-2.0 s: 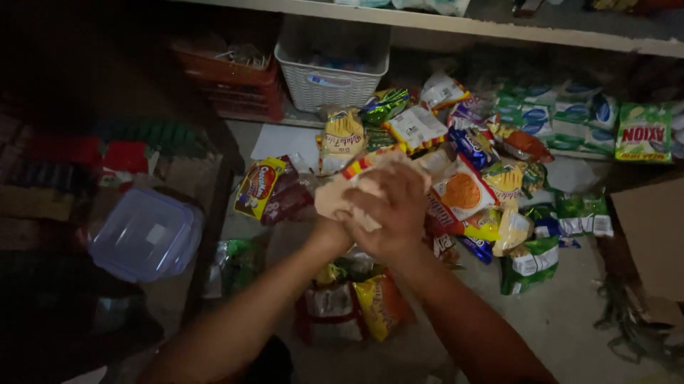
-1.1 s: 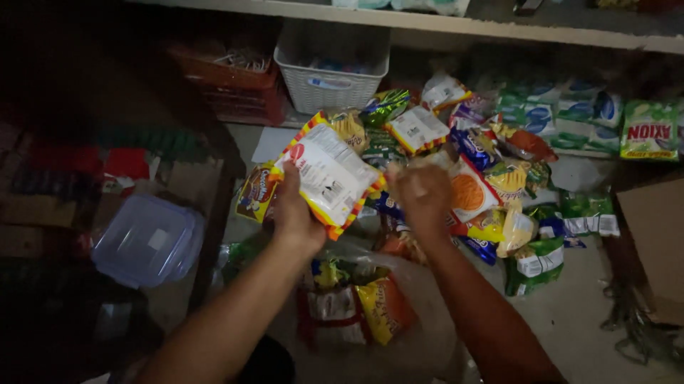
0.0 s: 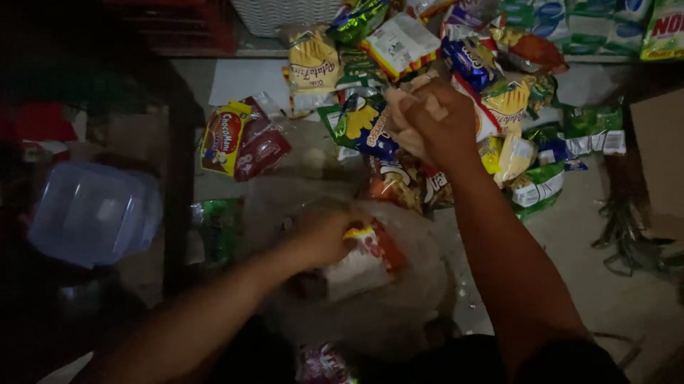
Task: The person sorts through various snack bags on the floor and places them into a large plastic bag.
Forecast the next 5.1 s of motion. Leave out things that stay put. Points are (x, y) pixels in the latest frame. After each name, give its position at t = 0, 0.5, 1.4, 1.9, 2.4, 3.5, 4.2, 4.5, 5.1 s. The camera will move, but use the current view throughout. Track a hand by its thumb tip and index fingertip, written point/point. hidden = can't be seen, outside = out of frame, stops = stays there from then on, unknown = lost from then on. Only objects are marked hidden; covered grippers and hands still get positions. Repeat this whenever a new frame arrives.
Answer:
beige wiping cloth: (408, 115) (419, 117) (388, 106) (341, 135) (336, 131) (403, 78) (417, 139) (336, 154) (347, 134)
orange Mang Juan chicharron bag: (395, 183) (414, 188) (317, 119) (324, 130) (330, 116) (326, 99) (362, 119) (304, 116) (348, 121)
left hand: (358, 245)/(368, 223) (385, 211)/(378, 203) (314, 150)/(295, 110) (339, 160)/(326, 97) (333, 163)/(320, 94) (284, 107)/(288, 90) (315, 112)/(304, 88) (276, 111)/(322, 109) (347, 170)/(335, 84)
right hand: (408, 102)/(412, 105) (429, 100)/(431, 106) (364, 115)/(365, 101) (330, 159)/(319, 144) (329, 143)/(318, 123) (400, 81)/(399, 73) (396, 114)/(399, 74) (324, 175)/(319, 139) (341, 151)/(338, 129)

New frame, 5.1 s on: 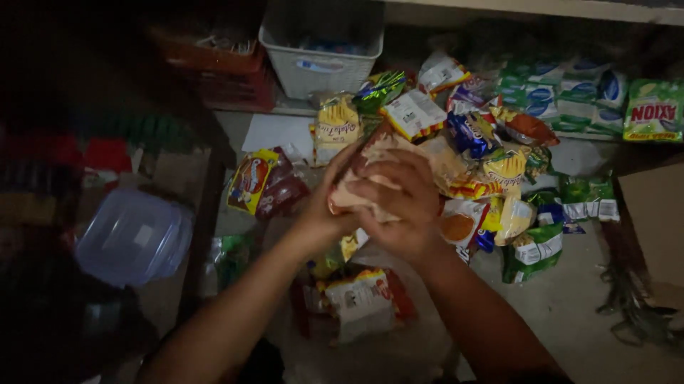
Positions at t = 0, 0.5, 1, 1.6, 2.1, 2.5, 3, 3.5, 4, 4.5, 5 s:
beige wiping cloth: (363, 187) (360, 203) (399, 263) (373, 279) (484, 223) (497, 202) (435, 181) (467, 226) (493, 195) (431, 192) (414, 195)
orange Mang Juan chicharron bag: (363, 176) (346, 184) (341, 260) (329, 267) (368, 271) stops
red and white cheese snack bag: (460, 226) (460, 226) (460, 226) (460, 226) (460, 226) (492, 223) (474, 226) (456, 229) (471, 224) (557, 213) (500, 251)
large translucent plastic bag: (369, 315) (369, 315) (364, 326) (356, 306) (367, 304) stops
left hand: (360, 218)/(355, 146) (354, 207)/(344, 159) (327, 273)/(366, 229) (336, 297)/(348, 276) (421, 234)/(426, 231) (443, 231)/(437, 216) (417, 196)/(411, 196) (414, 236)/(393, 217) (409, 203)/(407, 191) (410, 210)/(400, 205) (405, 257)/(373, 171)
right hand: (357, 201)/(356, 182) (358, 199)/(360, 191) (403, 282)/(381, 258) (377, 293)/(365, 278) (478, 221)/(476, 206) (509, 178)/(503, 173) (491, 158)/(479, 153) (467, 200)/(461, 201) (496, 181)/(487, 168) (434, 177)/(437, 159) (411, 182)/(405, 164)

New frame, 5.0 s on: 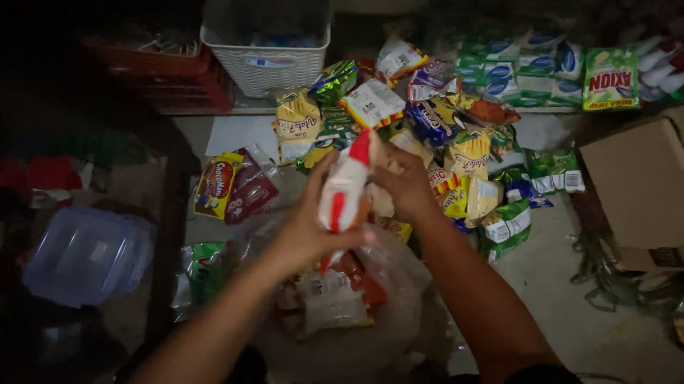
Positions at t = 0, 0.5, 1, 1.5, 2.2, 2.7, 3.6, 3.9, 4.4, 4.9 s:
beige wiping cloth: (381, 176) (349, 172) (366, 138) (348, 133) (376, 139) (388, 157) (317, 167) (384, 126) (374, 141) (356, 190)
red and white cheese snack bag: (347, 187) (323, 183) (331, 188) (339, 187) (303, 164) (327, 148) (323, 143) (347, 186) (308, 165) (283, 156)
left hand: (367, 236)/(332, 152) (326, 206)/(326, 159) (321, 176)/(331, 157) (333, 164)/(334, 144) (256, 155)/(296, 140) (320, 169)/(317, 135) (335, 174)/(324, 138) (349, 179)/(339, 146) (277, 150)/(292, 149) (242, 145)/(274, 137)
right hand: (376, 163)/(371, 146) (346, 168)/(350, 152) (364, 147)/(359, 131) (366, 151)/(366, 142) (361, 152)/(364, 140) (390, 129)/(381, 121) (307, 192)/(310, 156) (372, 134)/(377, 122) (359, 153)/(363, 145) (349, 196)/(343, 177)

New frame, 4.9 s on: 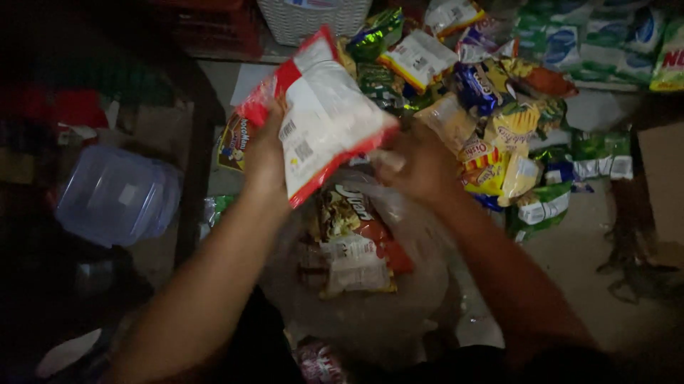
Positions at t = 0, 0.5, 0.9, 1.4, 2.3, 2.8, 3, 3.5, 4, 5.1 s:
beige wiping cloth: (390, 160) (434, 210) (414, 266) (489, 173) (464, 103) (437, 99) (447, 106) (438, 106) (475, 119) (399, 131)
red and white cheese snack bag: (318, 117) (376, 231) (369, 257) (393, 240) stops
blue corn snack bag: (379, 116) (379, 116) (379, 116) (397, 135) (570, 146) (434, 104) (373, 99) (361, 80) (438, 146) (373, 143)
left hand: (271, 101)/(306, 95) (380, 227)/(390, 205) (353, 246)/(345, 235) (358, 165)/(377, 118) (397, 173)/(389, 123) (372, 142)/(354, 93) (341, 125)/(322, 93) (344, 122)/(308, 73) (372, 156)/(348, 91) (371, 172)/(366, 126)
right hand: (381, 166)/(378, 145) (432, 230)/(425, 214) (422, 281)/(397, 268) (483, 176)/(472, 159) (468, 98)/(473, 89) (438, 97)/(439, 86) (456, 95)/(453, 78) (449, 99)/(452, 83) (435, 123)/(427, 81) (397, 125)/(403, 124)

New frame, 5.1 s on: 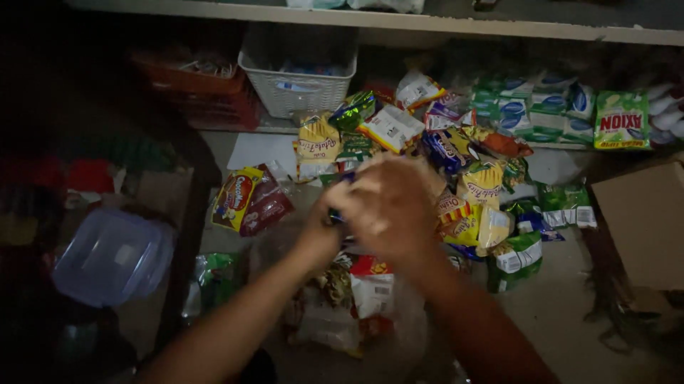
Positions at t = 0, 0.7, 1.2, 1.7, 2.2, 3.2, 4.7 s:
beige wiping cloth: (369, 192) (346, 220) (364, 217) (426, 249) (422, 273) (448, 247) (395, 181)
blue corn snack bag: (347, 203) (324, 171) (308, 182) (322, 203) (368, 331) (362, 302) (362, 302)
red Nagaraya cracker nut bag: (390, 223) (390, 223) (390, 223) (390, 223) (390, 223) (407, 214) (377, 211)
left hand: (351, 226)/(345, 186) (301, 180)/(339, 177) (287, 193)/(324, 190) (300, 204)/(303, 188) (350, 330)/(377, 321) (397, 222)/(384, 209) (353, 242)/(345, 240)
right hand: (367, 186)/(372, 186) (320, 246)/(315, 230) (349, 216)/(358, 202) (413, 251)/(390, 209) (421, 287)/(404, 276) (445, 250)/(439, 248) (393, 169)/(395, 162)

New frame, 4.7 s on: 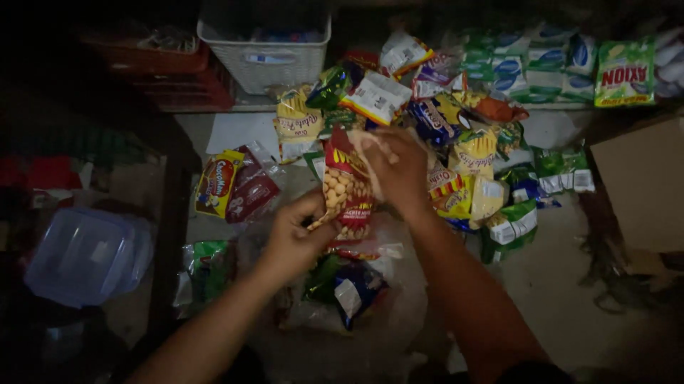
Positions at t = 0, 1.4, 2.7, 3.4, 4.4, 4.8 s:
beige wiping cloth: (374, 155) (378, 159) (316, 159) (329, 180) (395, 245) (402, 227)
red Nagaraya cracker nut bag: (348, 190) (321, 156) (319, 188) (296, 170) (366, 271) (359, 271)
large translucent plastic bag: (337, 293) (337, 293) (337, 293) (337, 293) (342, 275) (346, 285)
left hand: (335, 222)/(325, 220) (293, 180)/(277, 178) (301, 185)/(315, 169) (276, 169)/(305, 157) (361, 295)/(373, 268) (353, 192)/(351, 191)
right hand: (371, 142)/(374, 134) (390, 137)/(355, 130) (296, 181)/(299, 172) (308, 196)/(313, 182) (401, 267)/(397, 250) (407, 240)/(398, 232)

